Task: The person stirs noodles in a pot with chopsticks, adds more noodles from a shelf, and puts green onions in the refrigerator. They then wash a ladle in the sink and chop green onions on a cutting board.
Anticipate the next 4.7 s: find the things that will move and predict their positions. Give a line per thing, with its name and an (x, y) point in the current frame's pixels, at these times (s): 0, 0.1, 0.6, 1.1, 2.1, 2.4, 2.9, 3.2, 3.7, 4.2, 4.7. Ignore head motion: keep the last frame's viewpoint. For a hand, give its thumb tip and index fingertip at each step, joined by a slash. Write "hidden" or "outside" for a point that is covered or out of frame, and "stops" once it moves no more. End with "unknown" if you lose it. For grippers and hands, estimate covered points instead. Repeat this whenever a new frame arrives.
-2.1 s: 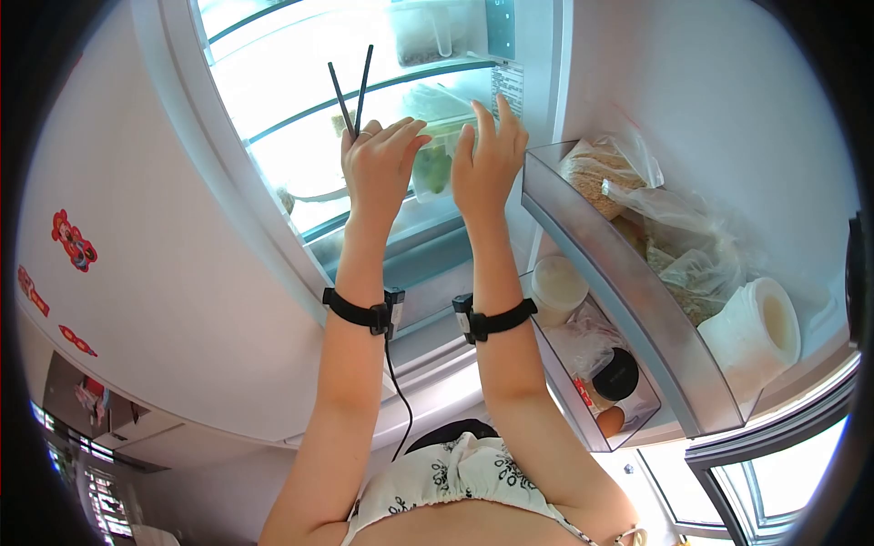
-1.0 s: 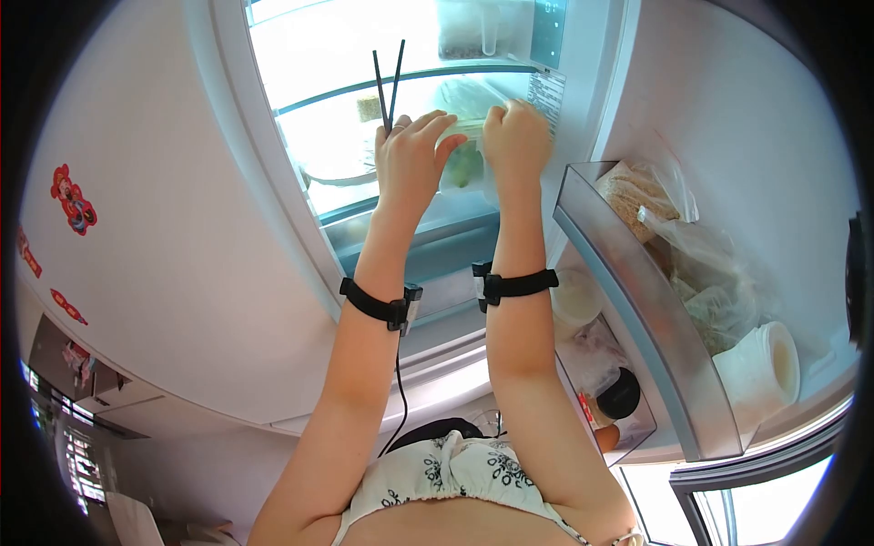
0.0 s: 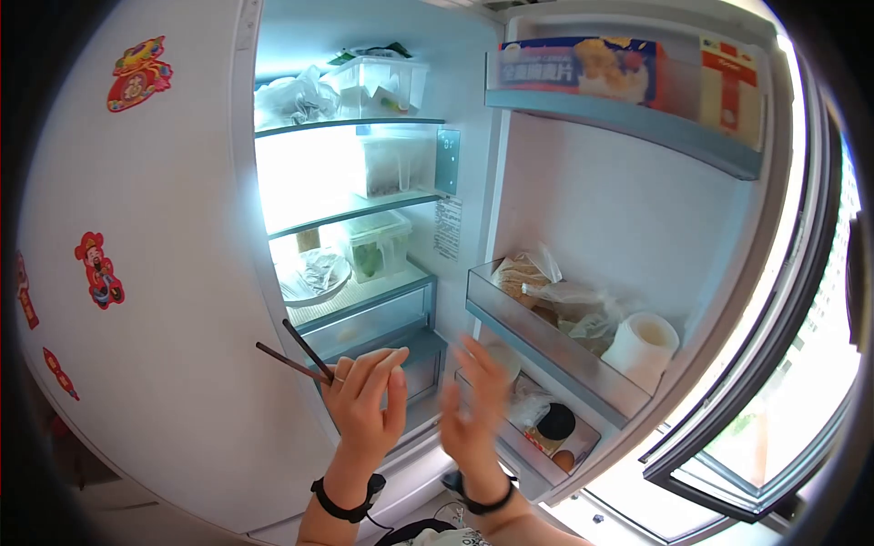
pair of dark wooden chopsticks: (317, 369) (306, 380) (314, 479) outside (248, 508) (297, 518) outside hidden hidden hidden hidden
white refrigerator door with shelves: (608, 239) (608, 239) (611, 241) (582, 318) (401, 308) (398, 294) (495, 406) stops
left hand: (397, 368)/(403, 355) (391, 388)/(399, 376) (406, 498)/(410, 498) outside (278, 525)/(292, 530) (328, 544)/outside outside unknown
right hand: (451, 386)/(462, 354) (552, 475)/(568, 450) (673, 425)/(647, 410) (619, 493)/(603, 460) (341, 486)/(346, 442) (330, 474)/(333, 437) outside unknown

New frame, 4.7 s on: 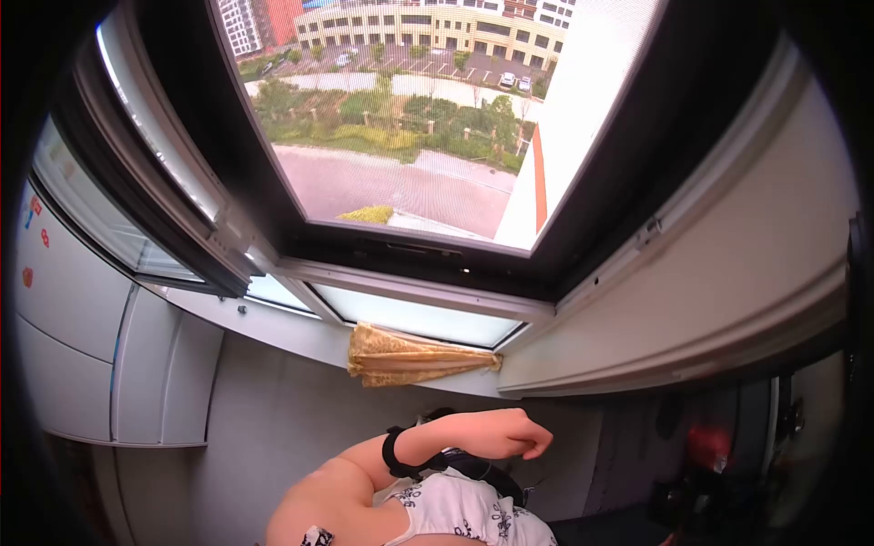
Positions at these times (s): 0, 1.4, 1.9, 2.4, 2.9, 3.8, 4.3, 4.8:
pair of dark wooden chopsticks: hidden (720, 515) (758, 479) (797, 409) (809, 378) (801, 359) stops
left hand: (527, 451)/(524, 453) (762, 422)/(762, 426) (773, 394)/(775, 398) (787, 345)/(787, 347) (793, 315)/(793, 317) (791, 298)/(791, 300) stops
right hand: outside/(675, 545) (723, 525)/(718, 522) (763, 486)/(757, 485) (801, 412)/(797, 412) (812, 379)/(810, 380) (805, 357)/(802, 358) stops

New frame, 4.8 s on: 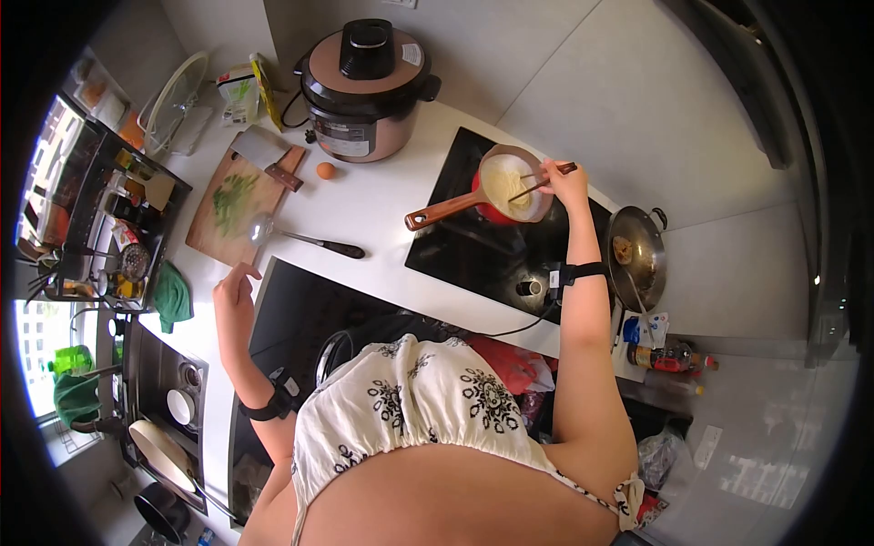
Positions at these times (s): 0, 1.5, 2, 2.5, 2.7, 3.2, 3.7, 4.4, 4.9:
pair of dark wooden chopsticks: (541, 183) (584, 255) (596, 284) (547, 283) (547, 281) (548, 278) (548, 291) (375, 334) (261, 317)
left hand: (244, 279)/(253, 277) (265, 261)/(274, 260) (265, 259)/(273, 261) (250, 280)/(259, 273) (244, 287)/(255, 281) (245, 293)/(255, 292) (243, 296)/(252, 293) (297, 331)/(302, 328) (251, 311)/(277, 314)
right hand: (544, 158)/(540, 166) (602, 248)/(588, 251) (591, 281)/(573, 297) (530, 280)/(543, 286) (531, 282)/(546, 284) (530, 283)/(545, 282) (525, 283)/(541, 289) (353, 330)/(361, 319) (268, 344)/(263, 332)

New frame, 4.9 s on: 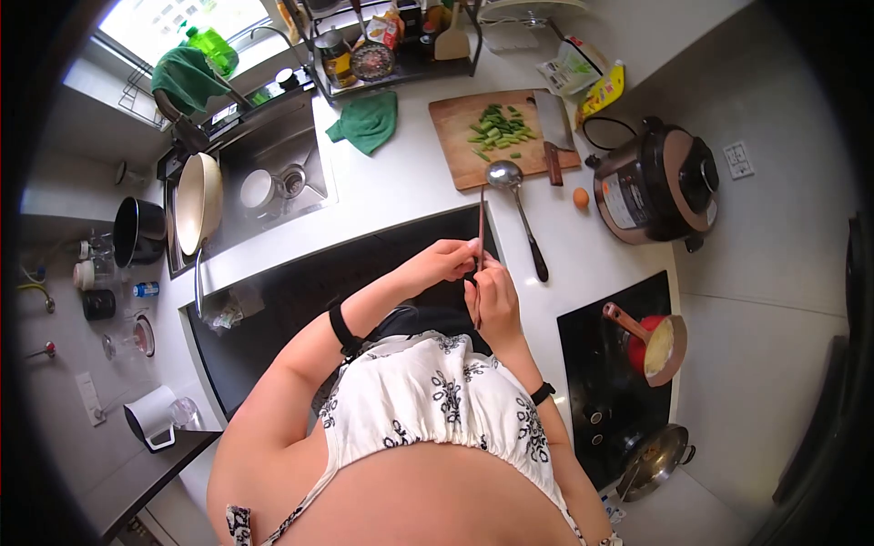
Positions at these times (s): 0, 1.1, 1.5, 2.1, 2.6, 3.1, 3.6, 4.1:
pair of dark wooden chopsticks: (481, 257) (368, 180) (366, 174) (253, 187) (190, 262) (206, 236) (252, 204) (403, 166)
steel ladle with dark handle: (522, 217) (537, 202) (509, 154) (308, 158) (301, 174) (318, 174) (304, 167) (304, 167)
left hand: (476, 242)/(486, 266) (372, 171)/(380, 187) (376, 174)/(381, 190) (248, 196)/(252, 202) (192, 260)/(199, 268) (209, 241)/(213, 249) (256, 209)/(260, 221) (407, 160)/(398, 174)
right hand: (465, 281)/(477, 273) (542, 232)/(525, 240) (506, 180)/(494, 185) (317, 187)/(328, 190) (290, 177)/(291, 191) (307, 205)/(317, 200) (291, 175)/(294, 184) (508, 160)/(517, 154)

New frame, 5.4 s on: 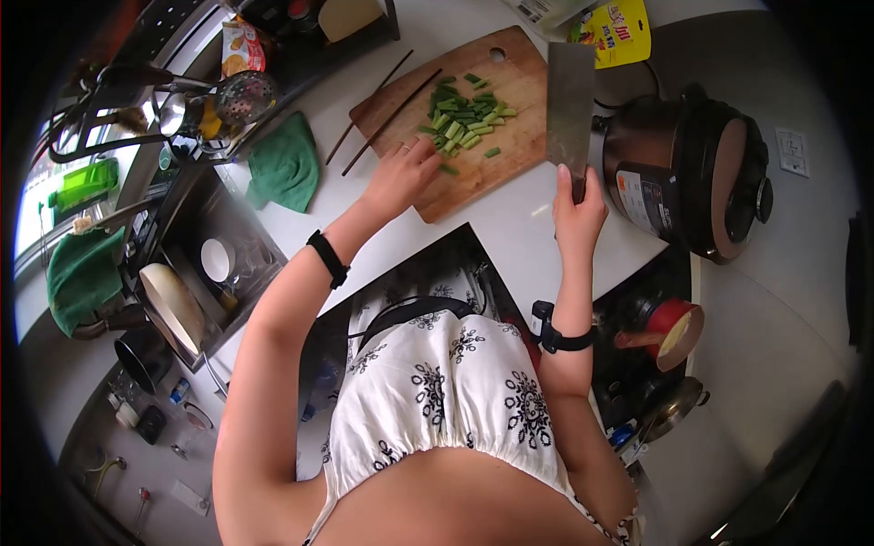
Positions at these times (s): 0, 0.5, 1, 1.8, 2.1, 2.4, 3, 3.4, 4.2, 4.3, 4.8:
cleaver with wooden handle: (571, 120) (567, 141) (551, 135) (470, 174) (504, 180) (530, 153) (544, 131) (546, 127) (461, 137) (466, 128) (467, 116)
single green onion scrap: (448, 169) (415, 157) (272, 271) hidden hidden hidden hidden hidden hidden hidden hidden
small bunch of green onion stalk pieces: (449, 138) (449, 138) (449, 138) (449, 138) (449, 138) (449, 138) (454, 101) (458, 93) (376, 156) (379, 156) (408, 143)
left hand: (434, 175)/(436, 162) (418, 157)/(415, 158) (275, 273)/(280, 273) (261, 367)/(266, 365) (300, 296)/(302, 294) (416, 175)/(416, 169) (466, 120)/(459, 109) (461, 107)/(462, 96) (393, 141)/(392, 152) (396, 144)/(394, 153) (422, 149)/(411, 138)
right hand: (561, 169)/(567, 171) (556, 190)/(558, 194) (546, 177)/(549, 186) (463, 227)/(472, 237) (496, 218)/(500, 230) (525, 193)/(528, 207) (543, 173)/(544, 177) (544, 173)/(546, 173) (495, 163)/(495, 149) (500, 156)/(502, 142) (503, 154)/(509, 141)

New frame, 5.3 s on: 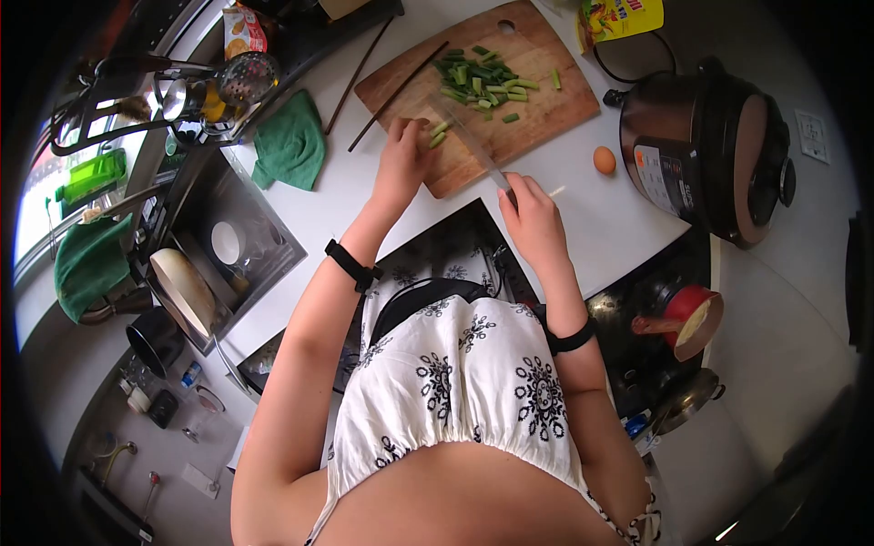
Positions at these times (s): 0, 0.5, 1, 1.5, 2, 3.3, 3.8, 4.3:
cleaver with wooden handle: (472, 145) (467, 154) (452, 148) (444, 138) (452, 147) (469, 140) (449, 147) (446, 145)
left hand: (435, 151)/(427, 126) (432, 150)/(429, 139) (432, 149)/(430, 142) stops
right hand: (503, 192)/(507, 179) (499, 195)/(501, 182) (494, 200)/(501, 190) (476, 180)/(485, 179) (488, 187)/(497, 185) (499, 181)/(503, 174) (488, 189)/(495, 180) (478, 190)/(488, 187)

